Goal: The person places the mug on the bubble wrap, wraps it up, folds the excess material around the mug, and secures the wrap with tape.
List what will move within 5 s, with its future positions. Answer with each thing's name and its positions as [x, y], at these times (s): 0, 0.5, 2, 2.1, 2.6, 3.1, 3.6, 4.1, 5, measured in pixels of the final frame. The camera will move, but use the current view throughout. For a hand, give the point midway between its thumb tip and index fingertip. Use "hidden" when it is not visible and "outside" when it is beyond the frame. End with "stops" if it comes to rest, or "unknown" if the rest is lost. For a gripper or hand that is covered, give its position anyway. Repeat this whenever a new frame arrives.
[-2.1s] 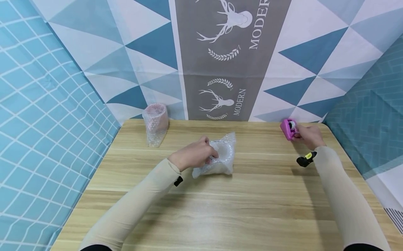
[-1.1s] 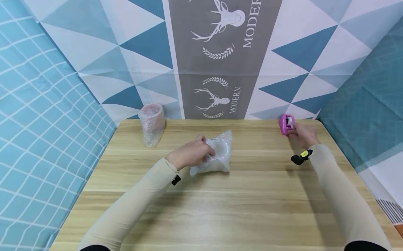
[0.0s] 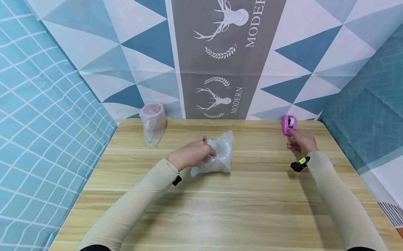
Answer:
right hand: [289, 135] [288, 137] [221, 165] [216, 172] [205, 173] [205, 172] [205, 170] [210, 172] [216, 168]

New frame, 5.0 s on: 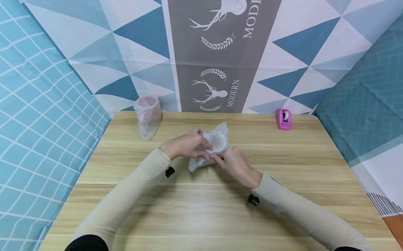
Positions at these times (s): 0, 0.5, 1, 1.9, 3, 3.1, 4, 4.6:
right hand: [212, 162] [214, 161] [222, 148] [225, 146] [278, 115] [280, 112] [285, 123] [287, 124]

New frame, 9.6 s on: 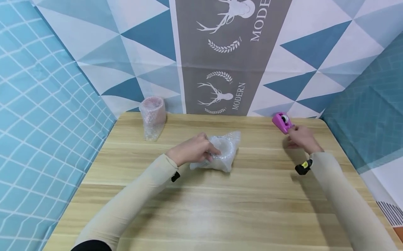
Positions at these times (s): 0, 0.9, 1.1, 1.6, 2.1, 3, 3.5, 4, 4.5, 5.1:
left hand: [214, 159] [215, 159] [215, 159] [216, 161] [217, 163] [217, 161] [217, 165] [220, 160] [214, 154] [209, 148]

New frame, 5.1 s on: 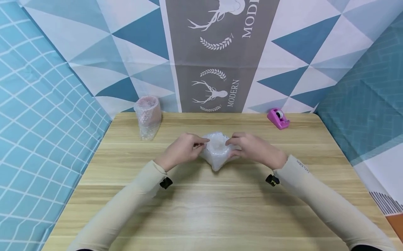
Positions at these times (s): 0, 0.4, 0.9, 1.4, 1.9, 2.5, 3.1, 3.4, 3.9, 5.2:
left hand: [204, 146] [210, 154] [206, 155] [211, 161] [211, 161] [211, 163] [212, 165] [214, 164] stops
right hand: [224, 152] [214, 159] [225, 148] [224, 150] stops

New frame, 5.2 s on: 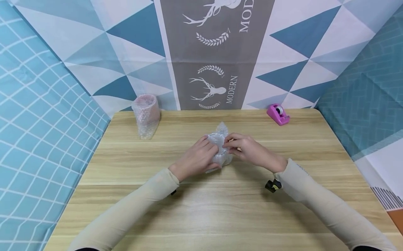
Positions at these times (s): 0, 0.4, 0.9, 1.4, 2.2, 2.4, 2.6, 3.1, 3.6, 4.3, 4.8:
left hand: [215, 161] [213, 161] [208, 163] stops
right hand: [222, 151] [236, 137] [266, 121] [282, 113] [282, 120] [281, 120] [282, 116] [283, 115] [282, 118] [284, 122] [286, 123]

